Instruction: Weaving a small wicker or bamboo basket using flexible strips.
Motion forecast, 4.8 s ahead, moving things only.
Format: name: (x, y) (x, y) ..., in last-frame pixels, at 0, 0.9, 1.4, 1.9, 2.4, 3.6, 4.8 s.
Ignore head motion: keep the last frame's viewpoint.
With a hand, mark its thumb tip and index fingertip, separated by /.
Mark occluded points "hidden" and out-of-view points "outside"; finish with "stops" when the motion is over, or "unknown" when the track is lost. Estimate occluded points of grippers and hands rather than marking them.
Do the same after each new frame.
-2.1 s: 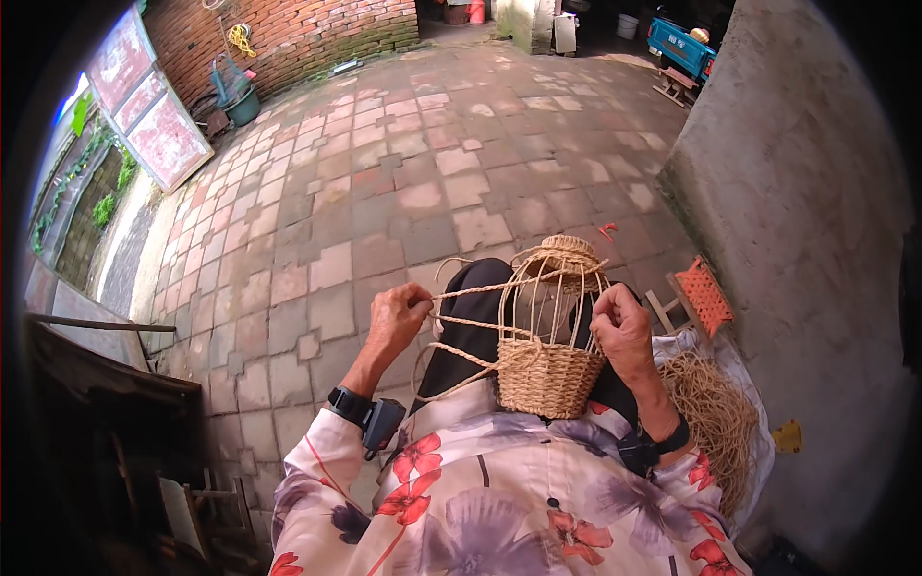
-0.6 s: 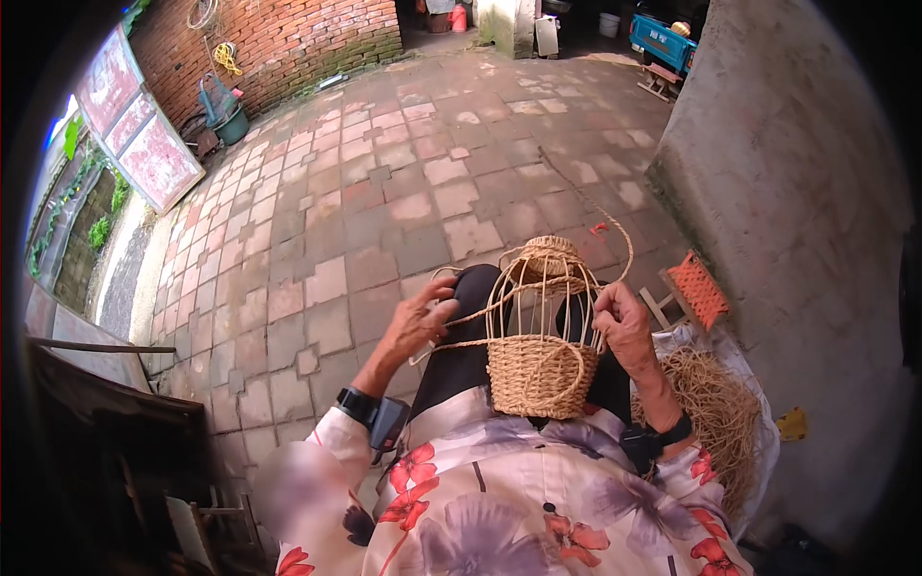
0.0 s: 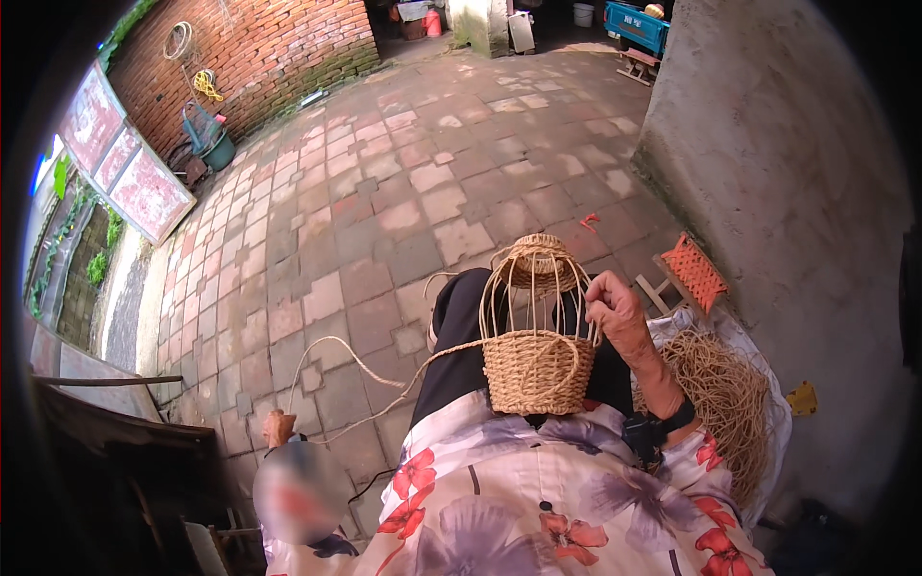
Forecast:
twisted tan weaving cord: (377, 412) (415, 344) (427, 350) (458, 333) (443, 307) (459, 272) (478, 251)
left hand: (292, 399)/(287, 395) (356, 353)/(360, 364) (381, 348)/(382, 357) (469, 342)/(483, 345) (470, 314)/(479, 316) (478, 318)/(477, 321) (515, 327)/(506, 307)
right hand: (590, 304)/(590, 297) (577, 303)/(582, 275) (581, 312)/(587, 283) (577, 336)/(564, 327) (575, 303)/(570, 282) (593, 308)/(598, 293) (560, 310)/(572, 271)

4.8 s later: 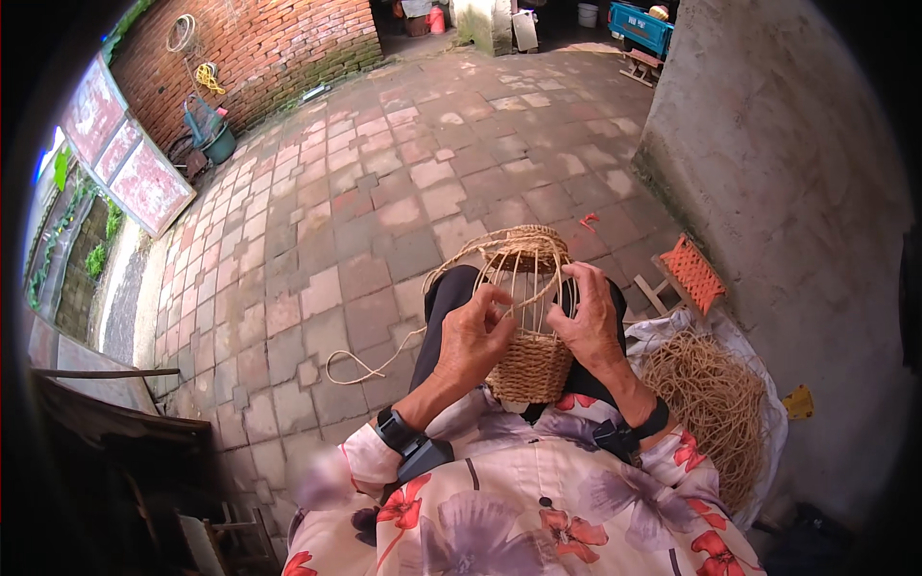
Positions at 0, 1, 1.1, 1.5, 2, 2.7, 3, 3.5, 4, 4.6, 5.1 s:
twisted tan weaving cord: (475, 248) (532, 292) (527, 296) (442, 362) (467, 297) (444, 296) (386, 380) (470, 343) (433, 338) (451, 332) (440, 270)
left hand: (511, 324)/(503, 304) (500, 313)/(505, 302) (489, 311)/(494, 304) (477, 314)/(481, 309) (442, 308)/(442, 295) (392, 307)/(395, 314) (277, 398)/(270, 392) (458, 347)/(460, 348) (391, 339)/(390, 348) (410, 326)/(405, 330) (501, 296)/(505, 296)
right hand: (557, 308)/(569, 270) (555, 310)/(570, 267) (560, 310)/(574, 268) (568, 309)/(580, 270) (579, 308)/(590, 271) (582, 309)/(592, 275) (582, 307)/(593, 274) (542, 289)/(558, 253) (551, 314)/(561, 262) (569, 299)/(571, 256) (573, 307)/(577, 268)

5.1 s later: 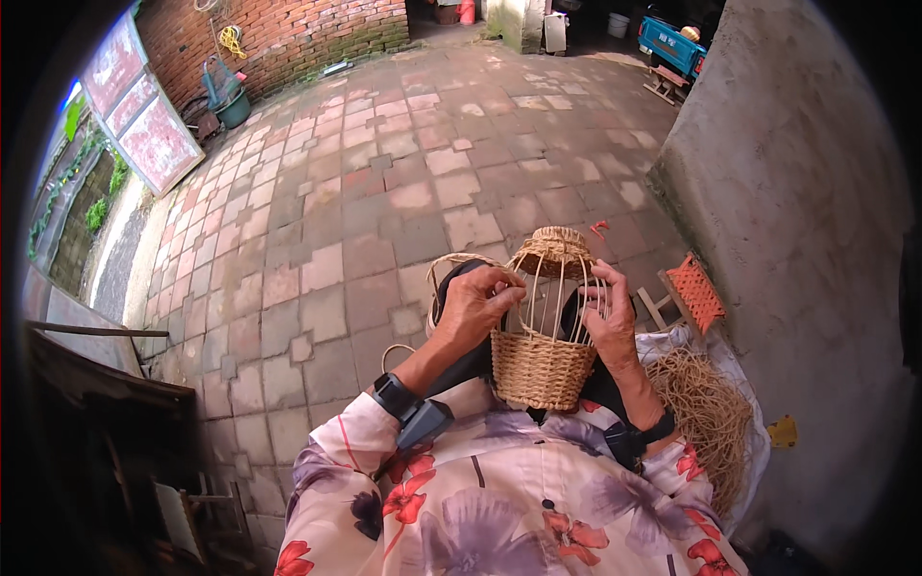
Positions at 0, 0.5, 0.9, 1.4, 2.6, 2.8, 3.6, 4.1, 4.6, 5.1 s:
twisted tan weaving cord: (458, 258) (481, 308) (477, 285) (456, 266) (407, 316) (476, 290) (382, 360) (493, 221) (468, 349) (548, 285)
left hand: (518, 291)/(521, 291) (466, 322)/(465, 321) (457, 295)/(470, 299) (508, 285)/(512, 272) (339, 334)/(337, 331) (445, 293)/(449, 284) (340, 309)/(344, 311) (516, 292)/(510, 283) (495, 298)/(496, 296) (524, 303)/(531, 285)
right hand: (586, 310)/(594, 272) (590, 306)/(596, 274) (562, 294)/(568, 267) (583, 301)/(590, 278) (586, 306)/(594, 284) (581, 294)/(591, 277) (588, 302)/(588, 290) (586, 306)/(586, 295) (594, 308)/(594, 301) (581, 310)/(590, 290)

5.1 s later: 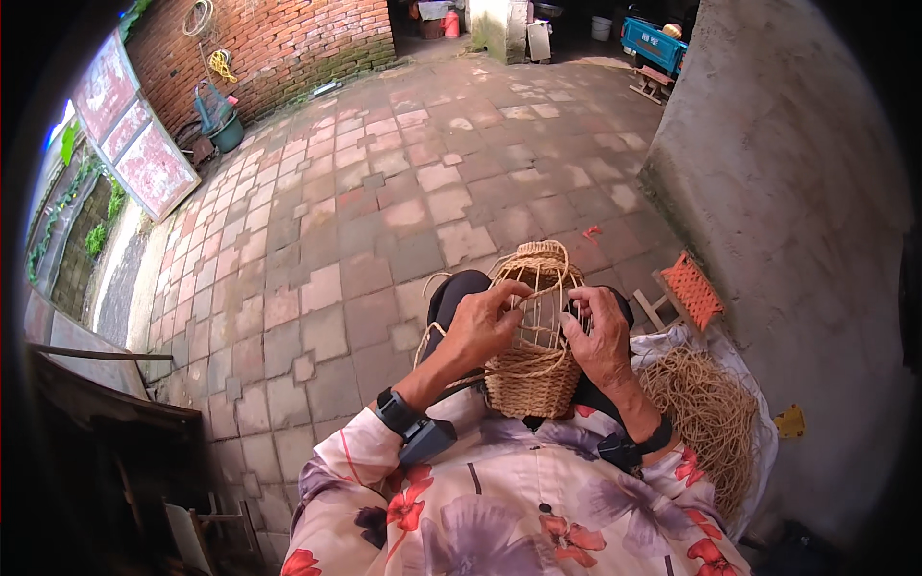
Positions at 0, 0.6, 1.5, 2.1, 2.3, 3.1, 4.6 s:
twisted tan weaving cord: (539, 294) (378, 324) (464, 319) (540, 331) (480, 303) (463, 311) (463, 303)
left hand: (516, 312)/(522, 294) (271, 294)/(271, 280) (432, 324)/(429, 307) (515, 332)/(534, 301) (514, 337)/(547, 306) (520, 334)/(543, 318) (437, 299)/(439, 290)
right hand: (572, 316)/(579, 296) (578, 318)/(585, 296) (573, 329)/(583, 319) (568, 344)/(572, 336) (567, 347)/(573, 348) (552, 343)/(559, 344) (682, 380)/(679, 379)

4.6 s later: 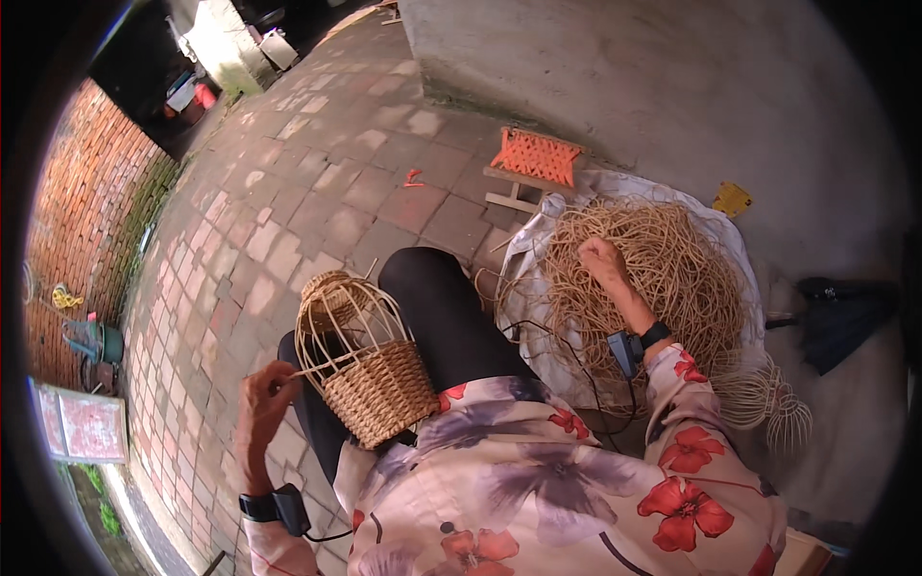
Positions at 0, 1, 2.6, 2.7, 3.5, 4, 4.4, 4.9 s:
twisted tan weaving cord: (311, 370) (304, 370) (259, 347) (259, 343) (272, 274) (318, 201) (308, 203) (302, 212)
left hand: (289, 387)/(286, 377) (408, 329)/(392, 265) (251, 364)/(265, 365) (241, 367)/(256, 371) (268, 318)/(271, 329) (306, 237)/(301, 253) (305, 243)/(293, 257) (298, 248)/(291, 260)
right hand: (576, 252)/(574, 253) (455, 257)/(440, 248) (431, 258)/(435, 256) (445, 256)/(448, 257) (612, 241)/(607, 237) (648, 327)/(640, 326) (546, 445)/(551, 438) (596, 393)/(594, 392)

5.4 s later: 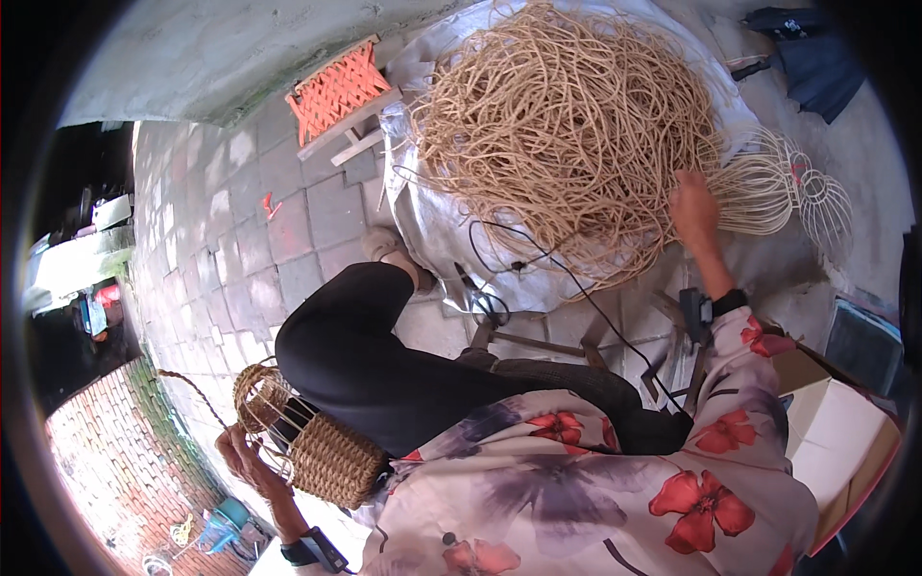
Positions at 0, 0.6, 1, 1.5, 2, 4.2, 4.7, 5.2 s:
small woven basket: (311, 439) (311, 439) (311, 439) (311, 439) (311, 439) hidden (313, 370) hidden
twisted tan weaving cord: (205, 400) (248, 449) (245, 445) (244, 475) (255, 487) (429, 481) (437, 463) (503, 437)
left hand: (233, 431)/(239, 431) (270, 479)/(274, 475) (263, 473)/(267, 465) (265, 476)/(263, 468) (273, 489)/(274, 482) (488, 508)/(496, 502) (490, 479)/(497, 470) (641, 487)/(646, 484)
right hand: (674, 185)/(677, 183) (474, 292)/(475, 289) (478, 283)/(478, 278) (488, 282)/(489, 280) (483, 285)/(486, 277) unknown

